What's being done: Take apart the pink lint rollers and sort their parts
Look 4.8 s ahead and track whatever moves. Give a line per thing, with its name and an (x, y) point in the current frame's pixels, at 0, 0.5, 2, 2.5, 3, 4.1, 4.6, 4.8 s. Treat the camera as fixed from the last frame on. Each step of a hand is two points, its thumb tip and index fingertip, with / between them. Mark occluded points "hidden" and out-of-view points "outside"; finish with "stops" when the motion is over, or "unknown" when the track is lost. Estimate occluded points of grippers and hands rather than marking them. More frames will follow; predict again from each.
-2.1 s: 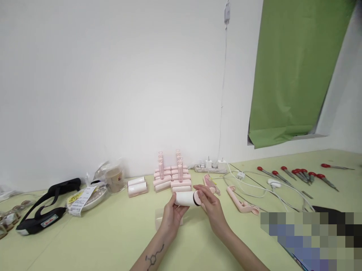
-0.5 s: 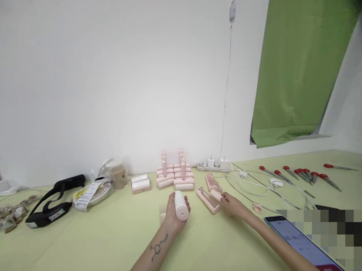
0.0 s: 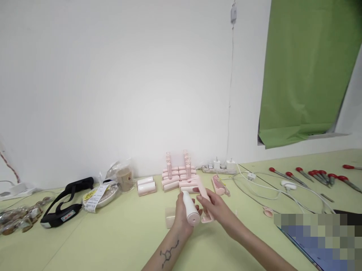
white lint roll: (190, 208) (187, 209) (219, 243) (211, 233) (204, 223) (199, 232) (202, 239) (201, 238)
pink roller frame: (204, 198) (196, 204) hidden hidden (215, 219) (196, 221) (199, 228) (199, 227)
translucent roller cover: (170, 218) (170, 218) (170, 218) (170, 218) (170, 218) (200, 237) (202, 240) (202, 240)
left hand: (184, 192)/(191, 195) (180, 192)/(179, 189) (232, 270)/(225, 238) unknown
right hand: (200, 194)/(194, 190) (192, 199)/(188, 194) (230, 260)/(230, 256) unknown

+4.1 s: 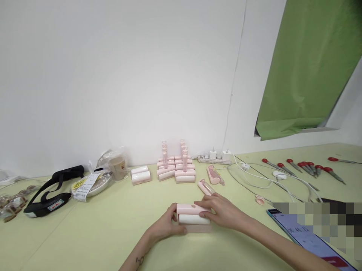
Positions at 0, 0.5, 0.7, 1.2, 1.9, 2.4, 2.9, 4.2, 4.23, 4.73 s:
white lint roll: (193, 220) (195, 226) (195, 225) (197, 225) (196, 225) (195, 225) (196, 226) (200, 227) stops
pink roller frame: (191, 209) (193, 216) (193, 215) (195, 216) (194, 216) (194, 216) (195, 217) (201, 218) stops
translucent roller cover: (196, 228) (198, 231) (198, 230) (199, 231) (199, 231) (199, 229) (198, 230) (209, 236) (209, 237) (205, 236)
translucent pink handle: (214, 174) (214, 174) (214, 175) (216, 174) (201, 204) (195, 199) (196, 205) stops
pink heart-loop handle cap: (230, 204) (230, 204) (230, 204) (230, 204) hidden hidden hidden (196, 186) stops
left hand: (185, 233)/(185, 211) (185, 234)/(185, 212) (185, 234)/(184, 211) (185, 234)/(184, 212) (186, 233)/(185, 211) (186, 234)/(185, 212) (185, 234)/(185, 213) (192, 194)/(199, 202) (189, 191)/(200, 200) (186, 182)/(201, 198)
right hand: (201, 214)/(194, 210) (215, 184)/(215, 188) (216, 181)/(216, 185) (216, 176)/(216, 176) (201, 207)/(197, 203) (196, 203)/(199, 201) (200, 211)/(196, 207) (190, 188)/(193, 189) (190, 189)/(194, 190) (189, 190)/(193, 192)

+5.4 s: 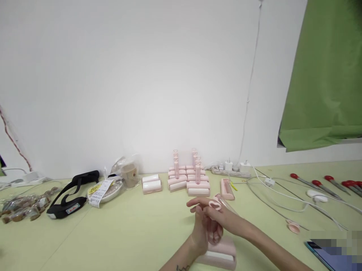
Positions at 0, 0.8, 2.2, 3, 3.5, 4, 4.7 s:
white lint roll: (218, 257) hidden (176, 196) hidden hidden (177, 193) (177, 193)
pink roller frame: (221, 247) (223, 245) (176, 189) hidden hidden (177, 186) (177, 186)
translucent roller cover: (218, 264) hidden (177, 198) hidden hidden (176, 196) (176, 196)
translucent pink handle: (214, 230) (215, 232) (176, 179) hidden hidden (177, 177) (177, 177)
pink heart-loop handle cap: (215, 205) (213, 206) (175, 168) hidden hidden (176, 167) (176, 167)
white lint roll: (152, 185) (152, 185) (152, 185) (187, 208) (216, 218) (218, 220) (216, 240)
translucent roller cover: (152, 190) (152, 190) (152, 190) (182, 209) (196, 202) (191, 225) hidden
round pink roll end cap: hidden hidden hidden hidden (207, 221) (205, 223) (203, 212)
round pink roll end cap: hidden hidden hidden hidden (208, 228) (208, 229) (210, 251)
left hand: (195, 204)/(221, 219) (212, 208)/(211, 227) (148, 193)/(138, 190) (183, 189)/(179, 189) (196, 179)/(190, 180) (190, 218)/(189, 207) (202, 215)/(207, 209)
right hand: (202, 207)/(190, 204) (199, 211)/(198, 228) (172, 171)/(172, 170) (208, 210)/(197, 207) (221, 206)/(209, 210) (222, 208)/(210, 211) (210, 218)/(201, 237)

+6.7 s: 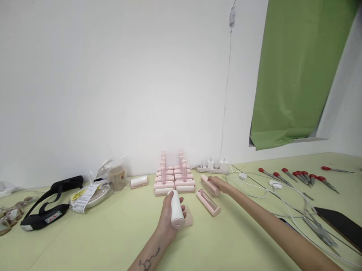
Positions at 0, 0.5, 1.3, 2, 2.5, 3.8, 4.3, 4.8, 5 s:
white lint roll: (176, 209) (181, 212) (183, 211) (189, 222) (194, 233) (188, 225) (193, 227) (192, 222) (194, 225)
round pink roll end cap: hidden hidden (176, 194) (185, 199) (197, 210) (184, 204) (193, 205) (188, 201) (190, 202)
round pink roll end cap: (178, 224) (182, 226) (186, 226) (193, 243) (191, 258) (190, 244) (194, 246) (194, 242) (197, 247)
pink roller frame: (212, 189) (219, 198) (213, 197) (199, 224) (203, 241) (212, 222) (227, 234) (203, 226) (205, 229)
left hand: (174, 191)/(175, 194) (178, 193)/(178, 196) (179, 194)/(178, 196) (192, 203)/(187, 199) (209, 223)/(201, 212) (183, 203)/(185, 206) (190, 202)/(199, 208) (185, 200)/(190, 203) (195, 204)/(194, 201)

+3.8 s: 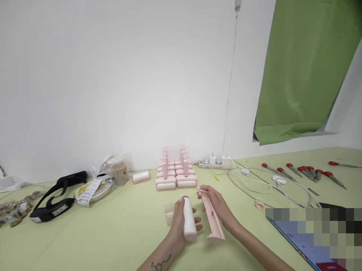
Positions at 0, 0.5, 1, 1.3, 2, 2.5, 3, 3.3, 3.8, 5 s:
white lint roll: (188, 218) (194, 221) (192, 216) (194, 219) (197, 228) (206, 250) (193, 228) (183, 206) (178, 218) (190, 227)
translucent roller cover: (170, 215) (170, 215) (170, 215) (170, 215) (170, 215) (170, 215) (170, 215) (173, 217) (177, 220) (190, 230)
round pink roll end cap: (184, 198) (193, 199) (188, 195) (191, 196) hidden hidden hidden hidden hidden hidden
pink roller frame: (213, 216) (227, 227) (203, 220) (205, 223) (207, 239) (220, 261) (201, 236) (192, 202) (176, 209) (189, 217)
translucent pink handle: hidden hidden hidden hidden hidden (210, 196) (210, 196) hidden hidden (195, 200)
left hand: (183, 197)/(186, 201) (190, 197)/(199, 202) (186, 195)/(191, 198) (195, 198)/(194, 195) (206, 259)/(200, 216) outside/(217, 244) (204, 236)/(197, 201) (185, 204)/(171, 181) (170, 225)/(168, 206) (180, 235)/(179, 214)
right hand: (202, 189)/(197, 191) (196, 198)/(191, 202) (194, 192)/(194, 195) (196, 194)/(196, 196) (214, 230)/(212, 230) (228, 253)/(224, 261) (214, 232)/(204, 211) (193, 215)/(187, 205) (188, 209)/(183, 205) (196, 205)/(190, 198)

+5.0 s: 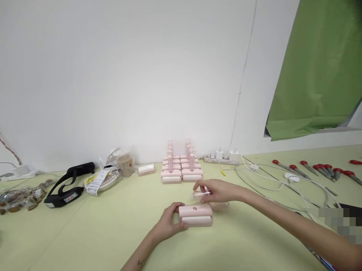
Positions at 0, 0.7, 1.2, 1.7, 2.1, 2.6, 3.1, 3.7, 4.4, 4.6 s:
white lint roll: (196, 221) (196, 221) (169, 191) (170, 188) (172, 193) (176, 195) (178, 201) (182, 210) stops
translucent roller cover: (198, 224) (197, 224) (169, 195) (171, 188) (176, 196) (176, 199) (178, 205) (181, 214) stops
pink roller frame: (195, 211) (192, 213) (168, 185) (170, 182) (171, 187) (175, 187) (177, 194) (185, 202) stops
translucent pink handle: (202, 195) (179, 182) (167, 176) (168, 173) (170, 178) (175, 177) (176, 186) (181, 189) (181, 191) (180, 194)
pink heart-loop handle cap: hidden (208, 187) (208, 187) (208, 187) (208, 187) (209, 186) (208, 173) (180, 177) stops
pink roller frame: (213, 192) (213, 192) (213, 192) (213, 192) (213, 192) (210, 196) (201, 199) stops
left hand: (186, 227)/(184, 207) (186, 227)/(184, 206) (163, 193)/(160, 181) (162, 179)/(159, 174) (168, 192)/(166, 187) (173, 189)/(170, 185) (173, 198)/(171, 193) (186, 186)/(186, 182) (185, 188)/(185, 185) (182, 186)/(183, 188)
right hand: (203, 199)/(196, 192) (194, 212)/(192, 211) (205, 196)/(193, 184) unknown

